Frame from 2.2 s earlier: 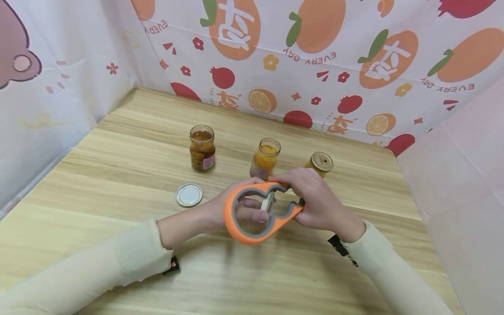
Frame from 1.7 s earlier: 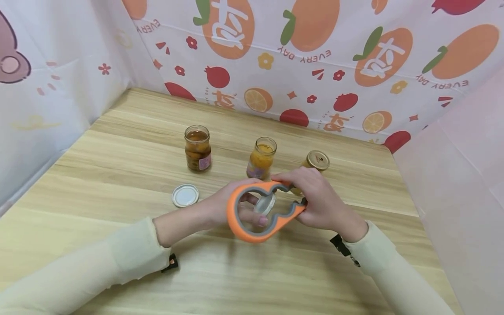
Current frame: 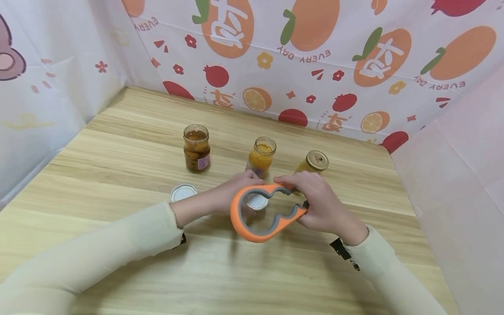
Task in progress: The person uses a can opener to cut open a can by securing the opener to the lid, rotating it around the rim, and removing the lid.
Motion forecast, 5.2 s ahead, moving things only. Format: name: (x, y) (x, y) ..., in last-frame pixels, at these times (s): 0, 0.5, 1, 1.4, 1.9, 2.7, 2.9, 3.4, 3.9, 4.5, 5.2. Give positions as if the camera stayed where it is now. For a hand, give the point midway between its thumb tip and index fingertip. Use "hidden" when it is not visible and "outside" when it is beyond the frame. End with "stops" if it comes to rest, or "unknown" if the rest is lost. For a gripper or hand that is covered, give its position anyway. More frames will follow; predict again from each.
orange and gray jar opener: (265, 211) (266, 210) (267, 210) (271, 208) (292, 188) (316, 157) (312, 159) (306, 162) (305, 161) (306, 165) (306, 170)
slim glass jar of pale yellow fruit: (306, 171) (306, 171) (306, 171) (306, 171) (306, 171) (311, 175) (310, 177) (311, 180) (311, 180) (310, 183) (309, 184)
left hand: (249, 203) (245, 203) (244, 201) (246, 203) (288, 188) (306, 172) (308, 173) stops
right hand: (268, 195) (270, 195) (271, 195) (274, 193) (292, 179) (320, 159) (317, 160) (312, 160) (312, 167) (311, 167) (311, 163)

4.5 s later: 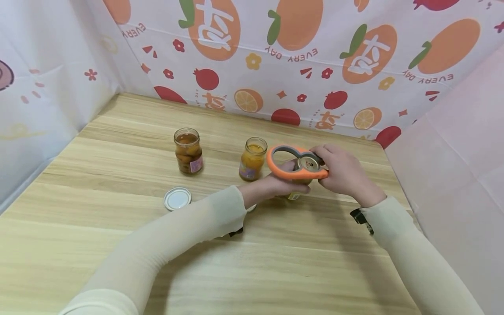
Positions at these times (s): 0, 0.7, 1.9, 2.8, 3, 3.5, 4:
orange and gray jar opener: (297, 164) (297, 168) (305, 181) (307, 188) stops
gold jar lid with white underside: (309, 164) (309, 164) (318, 177) (319, 187) stops
slim glass jar of pale yellow fruit: (300, 181) (300, 182) hidden (304, 166) stops
right hand: (303, 165) (302, 161) (308, 175) (308, 182) stops

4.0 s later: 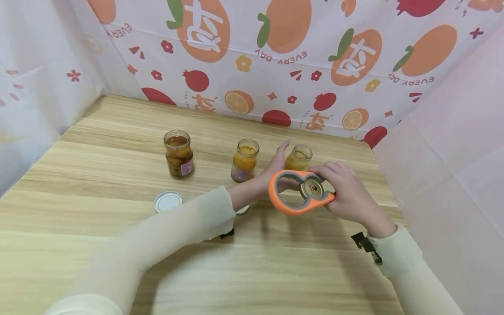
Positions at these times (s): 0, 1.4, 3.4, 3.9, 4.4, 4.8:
orange and gray jar opener: (299, 191) (289, 189) (299, 186) (300, 185) stops
gold jar lid with white underside: (311, 189) (297, 193) (301, 219) (313, 229) stops
left hand: (281, 160) (285, 184) (284, 202) (309, 231) unknown

